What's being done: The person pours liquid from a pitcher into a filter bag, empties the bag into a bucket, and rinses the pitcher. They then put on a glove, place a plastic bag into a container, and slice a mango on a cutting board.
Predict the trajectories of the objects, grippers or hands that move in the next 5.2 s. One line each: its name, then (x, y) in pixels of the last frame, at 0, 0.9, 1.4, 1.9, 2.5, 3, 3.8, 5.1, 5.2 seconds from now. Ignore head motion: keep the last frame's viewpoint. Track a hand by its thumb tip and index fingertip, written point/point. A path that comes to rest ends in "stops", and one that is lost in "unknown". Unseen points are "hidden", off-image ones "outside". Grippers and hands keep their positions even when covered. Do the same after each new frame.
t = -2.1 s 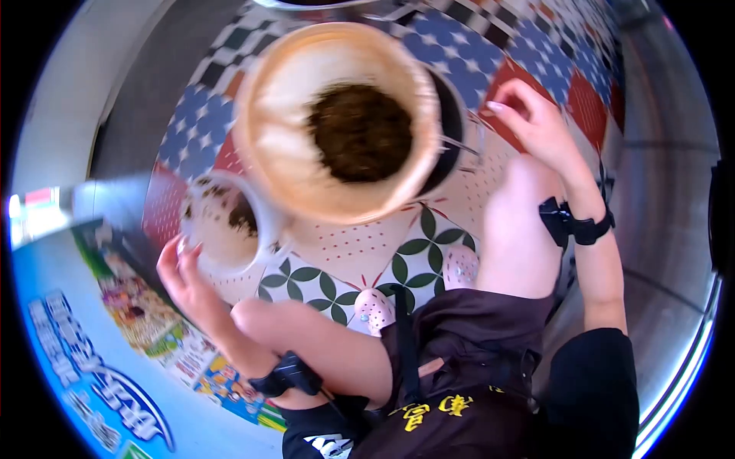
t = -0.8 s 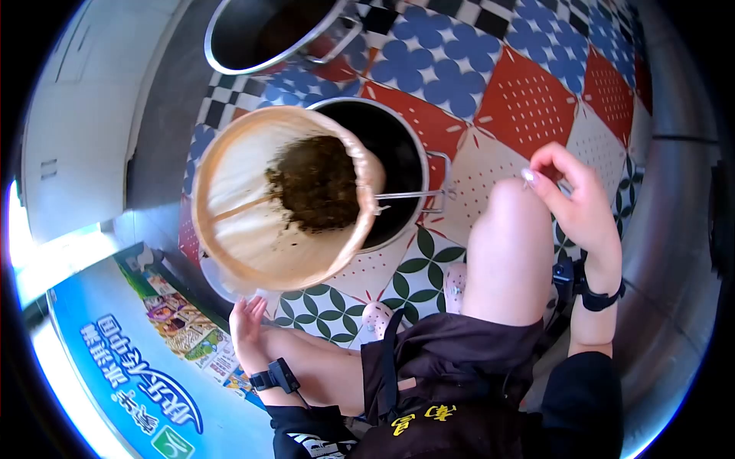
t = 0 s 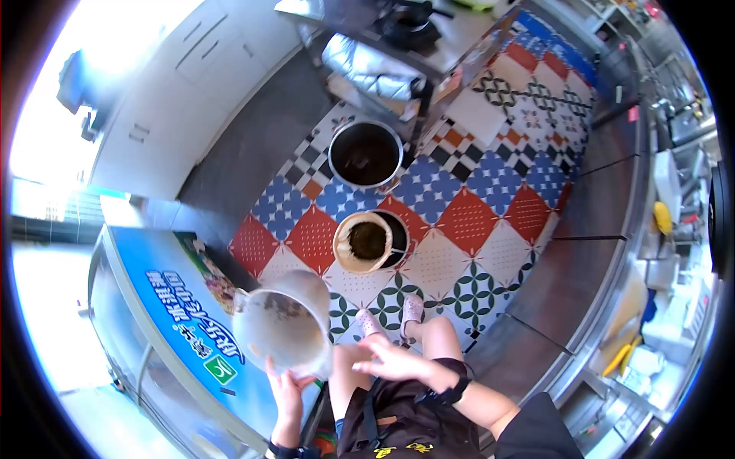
translucent plastic pitcher: (284, 327) (682, 180) (692, 120) (681, 153) (666, 163) stops
left hand: (288, 369)/(271, 355) (586, 295)/(583, 277) (627, 153)/(620, 147) (630, 90)/(625, 87) (640, 69)/(637, 67) (654, 58)/(659, 61) unknown
right hand: (361, 365)/(364, 343) (681, 223)/(681, 220) (695, 133)/(693, 133) (676, 142)/(675, 145) (660, 160)/(659, 167) (647, 90)/(641, 95) (600, 92)/(592, 102) unknown

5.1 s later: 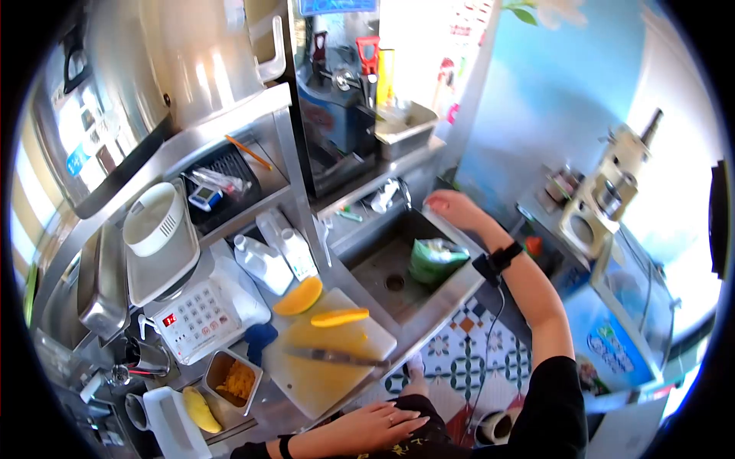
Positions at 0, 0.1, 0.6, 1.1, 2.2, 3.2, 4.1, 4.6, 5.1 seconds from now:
clear disposable plastic glove: hidden hidden (388, 78) (403, 102) (408, 93) (479, 200) (432, 340) (413, 425) outside
left hand: (404, 438)/(423, 419) (422, 400)/(435, 376) (433, 279)/(432, 258) (449, 294)/(443, 274) (479, 210)/(469, 198) (466, 229)/(458, 224) (453, 357)/(448, 349) (410, 454)/(406, 454) outside
right hand: (433, 208)/(429, 204) (424, 147)/(419, 143) (410, 77)/(401, 69) (428, 112)/(425, 111) (411, 72)/(410, 74) (456, 171)/(456, 160) (406, 298)/(407, 265) (497, 449)/(479, 450) outside

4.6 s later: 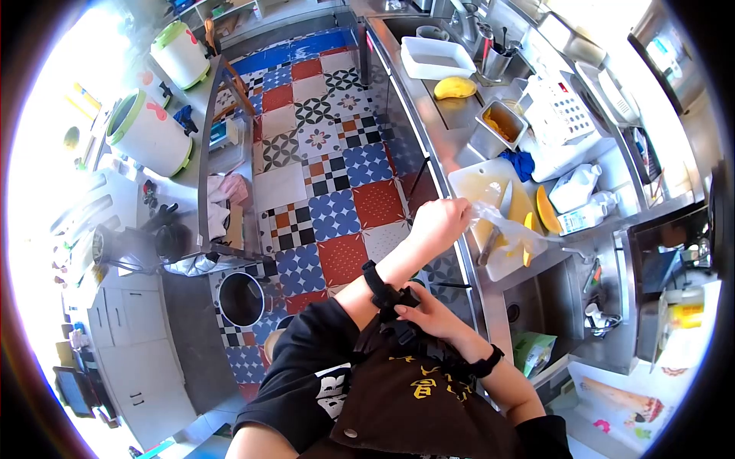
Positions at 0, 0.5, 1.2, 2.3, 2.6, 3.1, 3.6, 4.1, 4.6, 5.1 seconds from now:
clear disposable plastic glove: (505, 229) (471, 218) (493, 238) (500, 365) (501, 357) (501, 250) (510, 292) (528, 321) (526, 237) (520, 253)
left hand: (466, 214)/(462, 212) (443, 195)/(442, 186) (452, 223)/(450, 221) (537, 330)/(518, 323) (529, 333)/(518, 318) (471, 211)/(477, 220) (490, 264)/(501, 237) (479, 329)/(454, 321) (483, 304)/(516, 293) (480, 300)/(483, 296)
right hand: (397, 306)/(397, 291) (375, 303)/(386, 291) (481, 259)/(514, 228) (565, 200)/(566, 205) (584, 204)/(577, 206) (520, 282)/(518, 284) (477, 298)/(483, 293) (541, 337)/(551, 343) (529, 284)/(539, 282) (516, 276)/(522, 271)

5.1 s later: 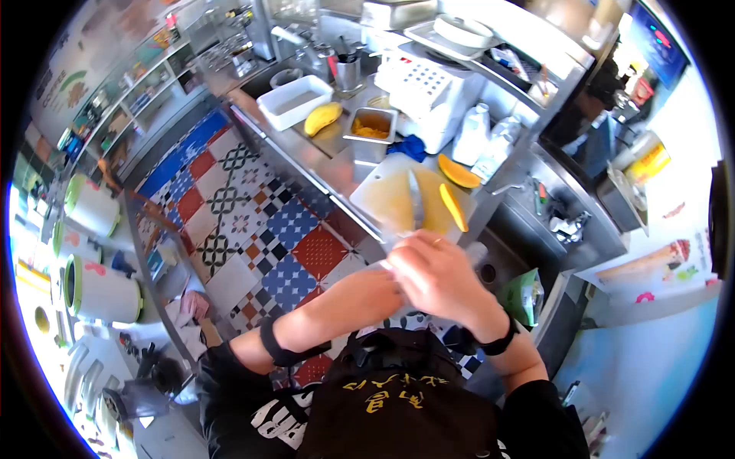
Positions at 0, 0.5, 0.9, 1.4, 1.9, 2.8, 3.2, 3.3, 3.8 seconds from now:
clear disposable plastic glove: (396, 247) (377, 212) (347, 235) (373, 233) (409, 227) (286, 170) (263, 183) (248, 189) (246, 159)
left hand: (392, 302)/(395, 297) (336, 223)/(376, 199) (323, 220)/(359, 207) (386, 185)/(404, 180) (429, 222)/(415, 201) (315, 162)/(309, 162) (280, 177)/(283, 175) (266, 181)/(267, 184) (283, 156)/(287, 152)
right hand: (395, 272)/(394, 266) (364, 281)/(379, 276) (341, 314)/(343, 305) (356, 312)/(362, 308) (408, 278)/(414, 276) (390, 206)/(400, 206) (290, 106)/(294, 120) (290, 107)/(290, 120) (330, 106)/(326, 113)

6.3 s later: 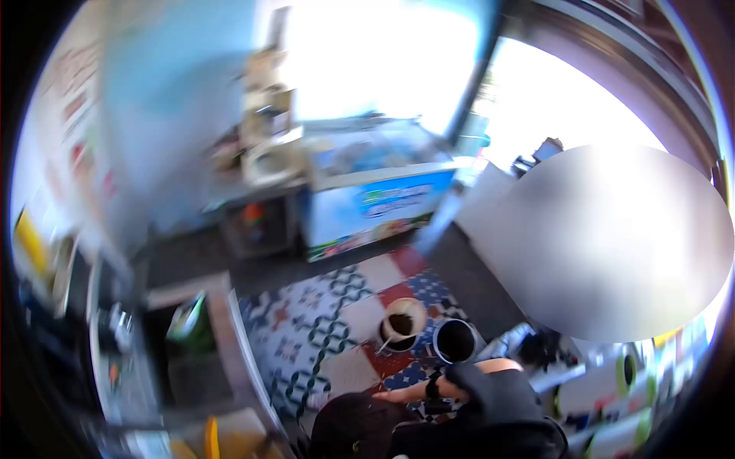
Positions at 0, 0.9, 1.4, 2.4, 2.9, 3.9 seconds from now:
kitchen knife: outside outside outside outside outside (261, 420)
narrow mango slice: (211, 437) (211, 437) (211, 437) (211, 437) (211, 437) outside
left hand: outside/(199, 454) outside outside unknown
right hand: (388, 399)/(387, 400) (280, 446)/(276, 442) (331, 453)/(326, 449) (350, 429)/(345, 417) (309, 377)/(312, 373) (278, 406)/(280, 401)

